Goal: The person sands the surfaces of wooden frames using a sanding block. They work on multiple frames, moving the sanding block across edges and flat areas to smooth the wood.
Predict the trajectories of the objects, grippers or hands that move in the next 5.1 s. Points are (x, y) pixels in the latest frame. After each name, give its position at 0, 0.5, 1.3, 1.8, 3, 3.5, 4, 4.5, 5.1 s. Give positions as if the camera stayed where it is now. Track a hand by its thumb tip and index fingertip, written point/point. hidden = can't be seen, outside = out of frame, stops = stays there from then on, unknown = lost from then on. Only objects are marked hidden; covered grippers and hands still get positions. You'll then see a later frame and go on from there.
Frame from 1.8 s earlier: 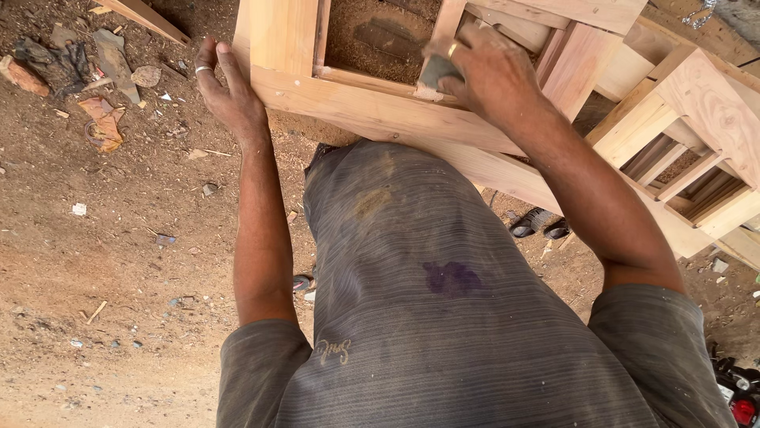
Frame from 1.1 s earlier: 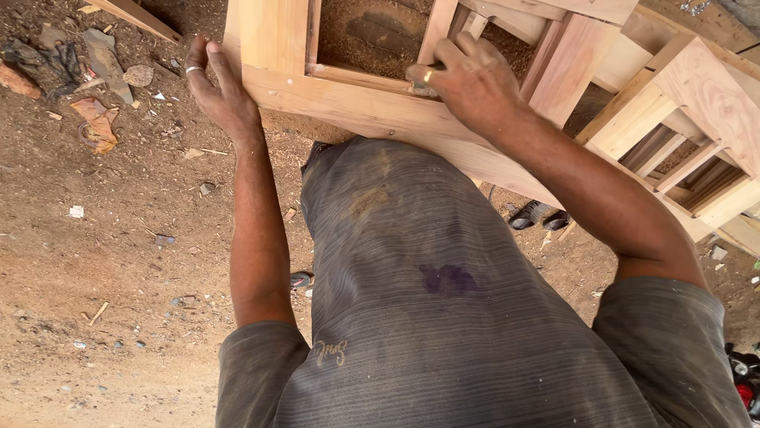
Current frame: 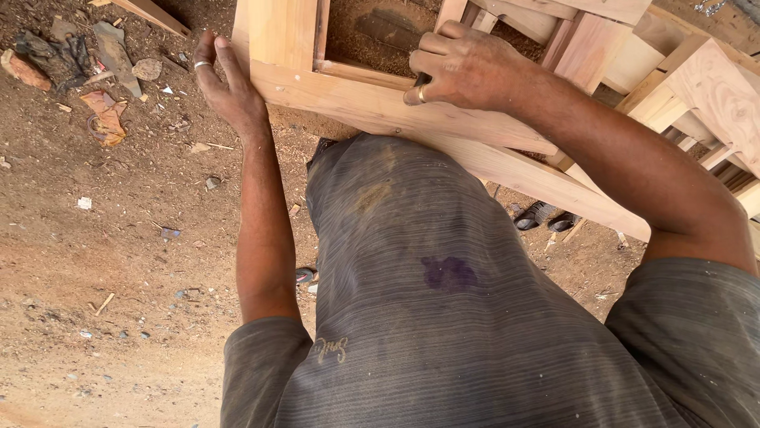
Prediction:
small dark flat scraper (sanding pad): (422, 81) (425, 70) (430, 68) (421, 75) (449, 84) (454, 92) (479, 67) (569, 5) (518, 9)
right hand: (444, 83)/(413, 101) (418, 82)/(407, 55) (431, 80)/(423, 43) (426, 85)/(417, 55) (468, 86)/(452, 77) (466, 92)/(458, 83) (482, 73)/(488, 42) (568, 39)/(574, 1) (525, 22)/outside

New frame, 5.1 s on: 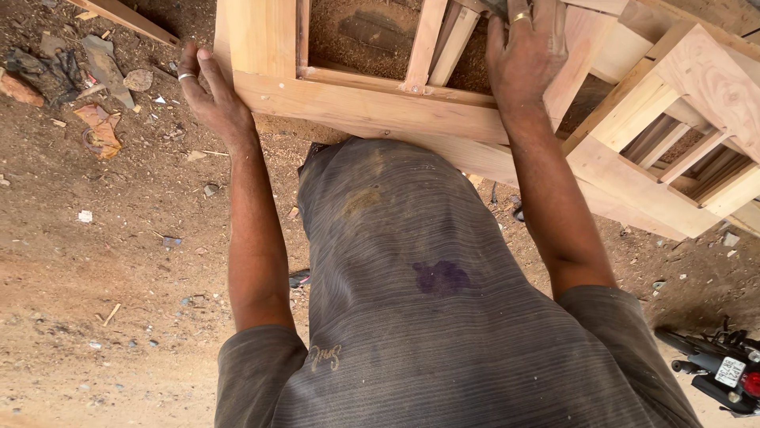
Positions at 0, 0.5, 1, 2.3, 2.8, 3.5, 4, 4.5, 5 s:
small dark flat scraper (sanding pad): (495, 7) (491, 55) (451, 80) (400, 79) (408, 76) (393, 63) (419, 72) (453, 74) (448, 50)
right hand: (503, 19)/outside (502, 50)/(495, 52) (463, 70)/(460, 70) (404, 73)/(411, 72) (415, 72)/(425, 64) (399, 62)/(405, 42) (430, 95)/(427, 94) (467, 95)/(455, 98) (461, 44)/(460, 40)

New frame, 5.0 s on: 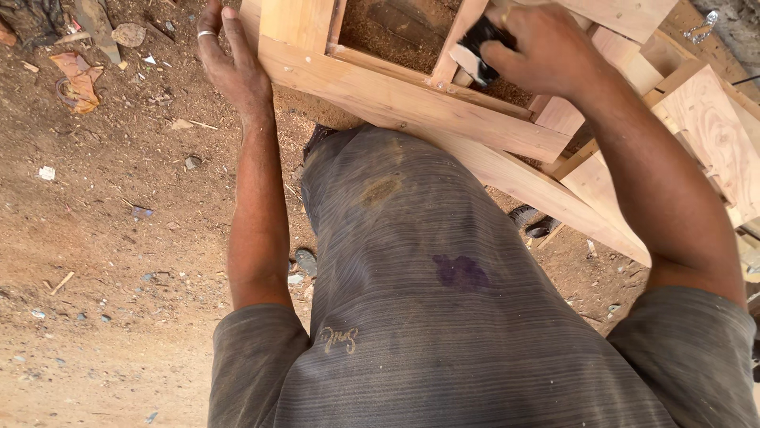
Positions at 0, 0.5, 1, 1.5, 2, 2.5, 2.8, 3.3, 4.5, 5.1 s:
small dark flat scraper (sanding pad): (480, 52) (445, 77) (537, 24) (632, 36) (562, 15) outside (624, 94) (613, 134) (551, 116) (554, 124)
left hand: (227, 20)/(217, 6) (228, 24)/(220, 18) (228, 24)/(217, 11) (230, 11)/outside (232, 10)/outside outside outside (432, 42)/(431, 11) (432, 51)/(423, 22) (429, 47)/(418, 17)
right hand: (495, 48)/(492, 44) (433, 50)/(455, 42) (563, 11)/(557, 19) (627, 28)/(625, 33) outside/(593, 11) (502, 12)/(497, 7) (636, 99)/(629, 88) (626, 142)/(625, 132) (556, 126)/(551, 113) (560, 138)/(546, 124)

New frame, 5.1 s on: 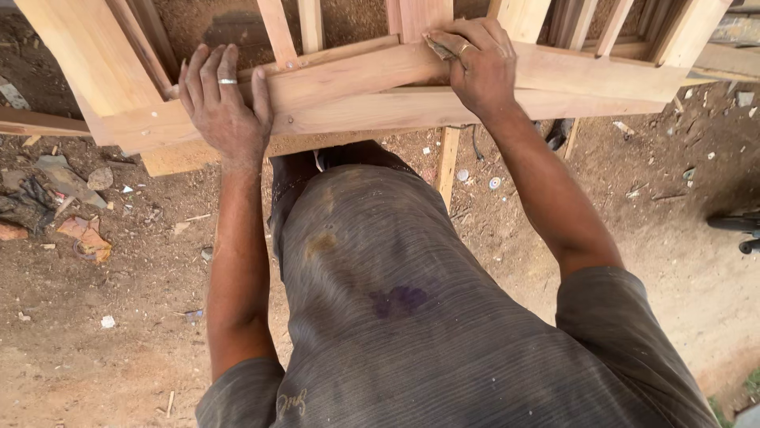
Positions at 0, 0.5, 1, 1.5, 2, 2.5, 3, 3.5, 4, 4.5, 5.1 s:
small dark flat scraper (sanding pad): (441, 46) (454, 60) (489, 6) outside outside outside outside outside outside outside outside
left hand: (258, 65)/(231, 47) (259, 65)/(232, 47) (259, 59)/(231, 40) (256, 51)/(226, 29) (239, 24)/outside outside outside outside unknown
right hand: (455, 56)/(432, 53) (465, 49)/(449, 47) (493, 15)/(481, 4) outside outside outside outside outside outside outside outside

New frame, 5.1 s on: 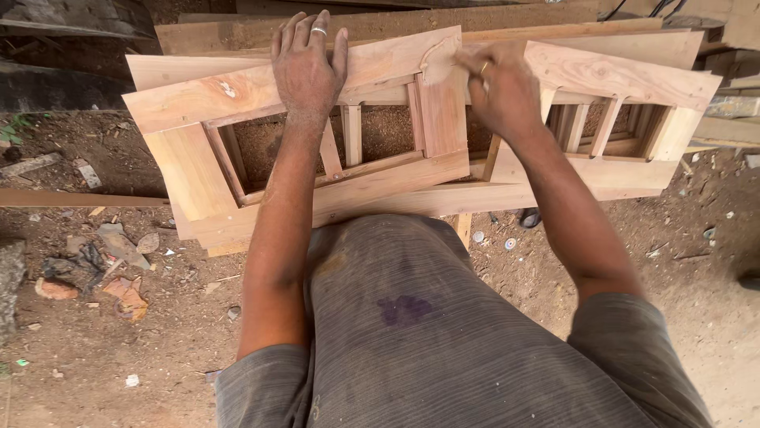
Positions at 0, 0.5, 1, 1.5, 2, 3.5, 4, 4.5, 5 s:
small dark flat scraper (sanding pad): (464, 59) (427, 63) (457, 80) (467, 84) (467, 41) (448, 59) (486, 110) (498, 34) (438, 57)
right hand: (473, 81)/(458, 66) (441, 73)/(434, 53) (464, 89)/(451, 75) (476, 98)/(458, 76) (485, 55)/(465, 47) (456, 70)/(447, 53) (489, 109)/(479, 109) (507, 23)/(501, 27) (454, 61)/(441, 53)

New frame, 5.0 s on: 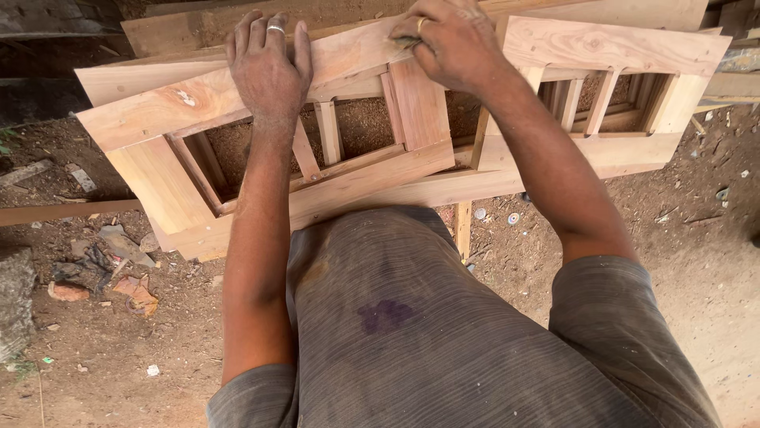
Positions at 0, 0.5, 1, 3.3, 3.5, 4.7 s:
small dark flat scraper (sanding pad): (405, 40) (442, 61) (467, 85) (455, 145) (476, 102) hidden
left hand: (300, 26)/(281, 19) (300, 28)/(280, 22) (298, 28)/(279, 21) outside outside (352, 1)/(334, 2)
right hand: (423, 44)/(409, 36) (450, 66)/(436, 67) (470, 87)/(463, 85) (456, 155)/(455, 141) (482, 108)/(486, 105) (406, 72)/(413, 63)

